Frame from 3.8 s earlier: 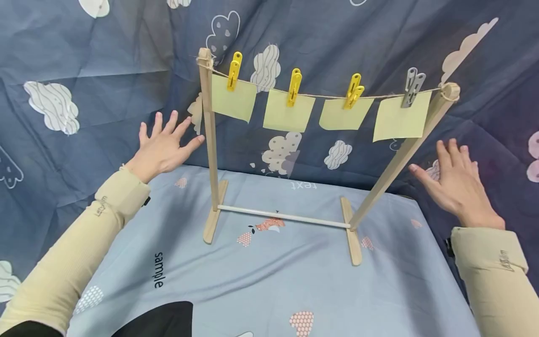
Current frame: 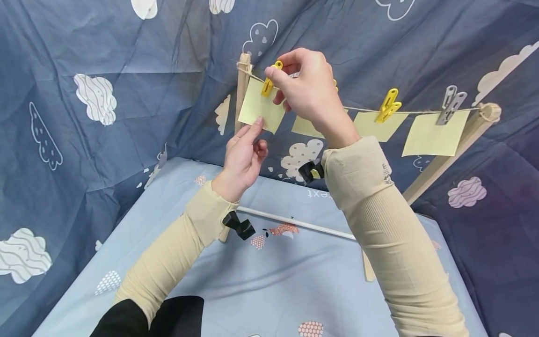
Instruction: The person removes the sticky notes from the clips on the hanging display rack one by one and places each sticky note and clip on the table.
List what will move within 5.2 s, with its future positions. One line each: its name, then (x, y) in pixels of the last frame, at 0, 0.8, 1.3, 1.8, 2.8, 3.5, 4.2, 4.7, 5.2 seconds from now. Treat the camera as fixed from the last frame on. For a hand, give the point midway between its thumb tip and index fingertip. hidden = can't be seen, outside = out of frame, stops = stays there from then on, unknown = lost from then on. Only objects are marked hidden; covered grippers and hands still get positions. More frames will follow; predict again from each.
yellow sticky note: (263, 106) (262, 106) (264, 107) (264, 107) (265, 108) (260, 118) (258, 134) (256, 156) (255, 182)
yellow clothespin: (271, 79) (271, 79) (271, 75) (273, 72) (278, 66) (291, 79) (320, 102) (349, 128) (374, 164)
left hand: (271, 119) (271, 120) (270, 121) (271, 122) (270, 123) (268, 128) (264, 144) (261, 162) (259, 182)
right hand: (280, 67) (278, 68) (280, 62) (282, 60) (288, 54) (304, 67) (336, 95) (367, 122) (396, 164)

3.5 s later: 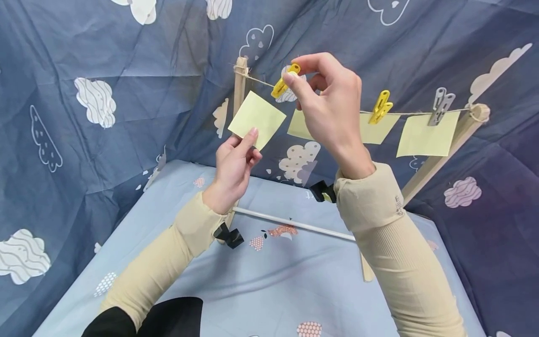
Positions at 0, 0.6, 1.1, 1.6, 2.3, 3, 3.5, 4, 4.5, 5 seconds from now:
yellow sticky note: (257, 120) (259, 136) (258, 157) (256, 181) (258, 205) (257, 227) (252, 245) (247, 249) stops
yellow clothespin: (286, 81) (322, 105) (353, 129) (373, 162) (382, 203) (369, 236) (355, 263) (355, 280) (354, 284) (351, 283)
left hand: (265, 130) (261, 145) (258, 163) (256, 182) (259, 203) (258, 224) (255, 241) (252, 241) (249, 245) (251, 246)
right hand: (298, 71) (328, 97) (359, 123) (388, 163) (395, 201) (377, 231) (360, 256) (357, 275) (355, 283) (353, 286)

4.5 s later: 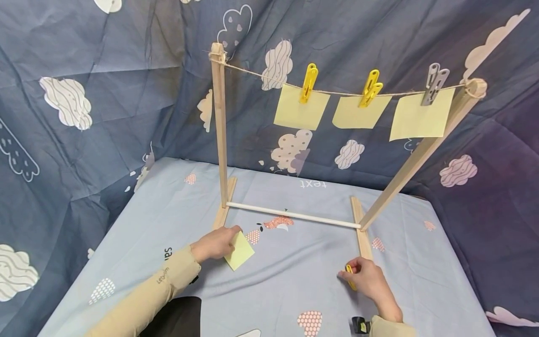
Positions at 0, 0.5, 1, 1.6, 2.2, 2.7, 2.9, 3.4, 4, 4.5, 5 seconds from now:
left hand: (244, 241) (247, 241) (247, 241) (253, 219) (260, 163) (281, 138) (289, 130) (301, 122) (299, 119) (297, 123) (298, 126)
right hand: (353, 271) (351, 275) (350, 272) (360, 236) (359, 166) (337, 91) (330, 75) (320, 66) (319, 66) (317, 72) (316, 77)

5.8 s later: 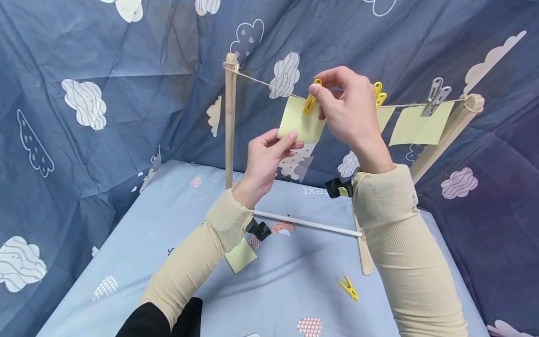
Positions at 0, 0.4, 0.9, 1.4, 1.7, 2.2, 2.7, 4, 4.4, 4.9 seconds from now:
yellow sticky note: (302, 120) (302, 121) (302, 121) (302, 124) (302, 125) (303, 126) (297, 125) (285, 158) (281, 170) (282, 194)
yellow clothespin: (312, 97) (312, 95) (315, 90) (319, 83) (321, 80) (325, 78) (330, 79) (385, 133) (390, 163) (381, 196)
left hand: (305, 133) (305, 133) (306, 135) (305, 136) (304, 135) (302, 137) (295, 139) (281, 165) (278, 178) (280, 199)
right hand: (320, 83) (321, 81) (325, 75) (331, 68) (333, 65) (337, 62) (342, 66) (403, 123) (408, 157) (395, 193)

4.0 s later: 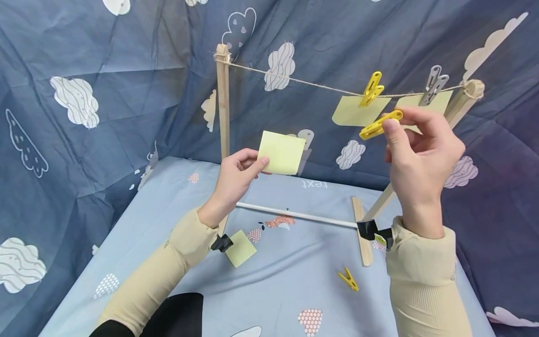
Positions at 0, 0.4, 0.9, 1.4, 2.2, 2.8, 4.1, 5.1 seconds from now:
yellow sticky note: (280, 153) (277, 165) (279, 189) (278, 208) (281, 236) (282, 240) stops
yellow clothespin: (381, 124) (386, 155) (378, 189) (363, 222) (342, 271) (339, 283) (343, 294) (343, 294)
left hand: (277, 160) (274, 173) (278, 194) (278, 213) (281, 236) (281, 234) (282, 239) (329, 143)
right hand: (399, 114) (405, 148) (393, 185) (374, 219) (343, 272) (340, 287) (348, 267) (400, 104)

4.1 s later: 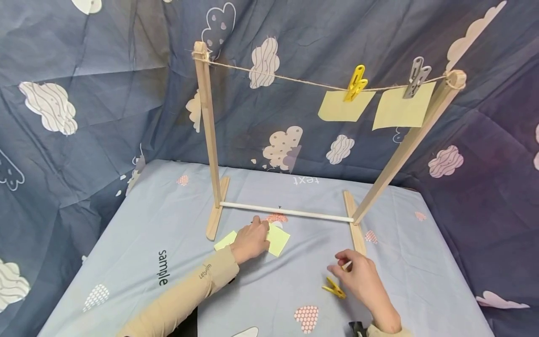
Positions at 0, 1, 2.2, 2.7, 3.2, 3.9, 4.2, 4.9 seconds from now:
yellow sticky note: (344, 107) (344, 107) (341, 109) (341, 114) (341, 115) (345, 117) stops
left hand: (275, 238) (316, 139) (338, 122) (337, 124) (338, 123) (342, 128) (341, 129) (337, 132)
right hand: (341, 263) (383, 98) (366, 77) (368, 77) (366, 82) (368, 80) (367, 79) (373, 67)

